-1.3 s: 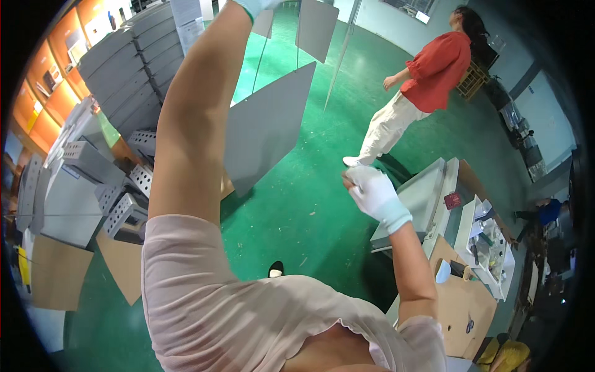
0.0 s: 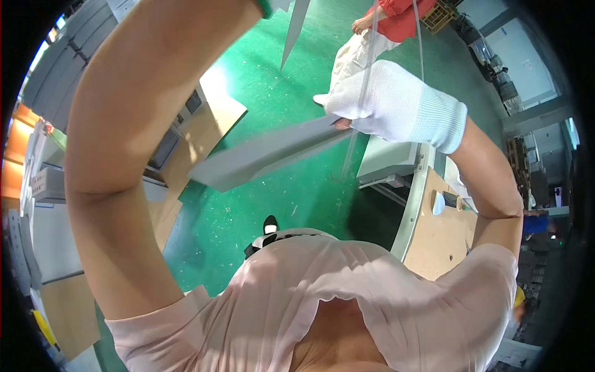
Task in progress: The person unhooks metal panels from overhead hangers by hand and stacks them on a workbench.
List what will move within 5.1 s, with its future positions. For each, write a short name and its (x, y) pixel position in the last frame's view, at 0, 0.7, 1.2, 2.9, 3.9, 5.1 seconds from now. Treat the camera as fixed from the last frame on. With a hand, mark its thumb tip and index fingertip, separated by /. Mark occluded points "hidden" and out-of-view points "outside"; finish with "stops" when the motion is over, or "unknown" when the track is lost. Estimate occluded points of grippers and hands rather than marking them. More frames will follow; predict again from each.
gray metal panel: (274, 152) (331, 155) (452, 192) (453, 313) stops
gray metal panel: (296, 26) (296, 26) (296, 26) (296, 26) (296, 26) (297, 71)
right hand: (339, 120)/(338, 112) (363, 140)/(369, 143) (453, 254)/(459, 253) (417, 331)/(419, 329) (391, 131)/(388, 129) (331, 80)/(331, 79)

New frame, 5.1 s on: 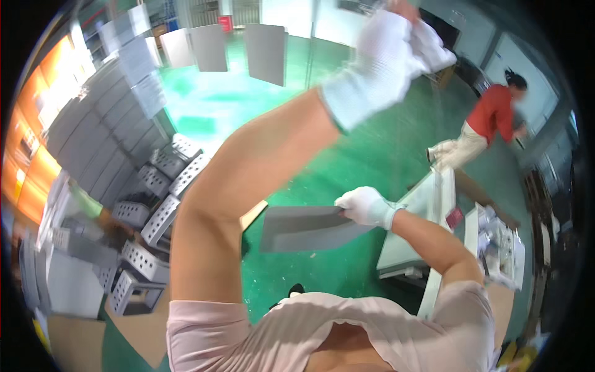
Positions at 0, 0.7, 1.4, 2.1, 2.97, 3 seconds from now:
gray metal panel: (309, 228) (440, 257) (476, 345) outside stops
left hand: (413, 17)/(419, 23) (399, 300)/(408, 314) (455, 316)/(452, 312) (477, 341)/(475, 343) (428, 357)/(431, 350) (434, 359)/(437, 350)
right hand: (346, 212)/(346, 209) (466, 281)/(465, 286) outside outside outside outside

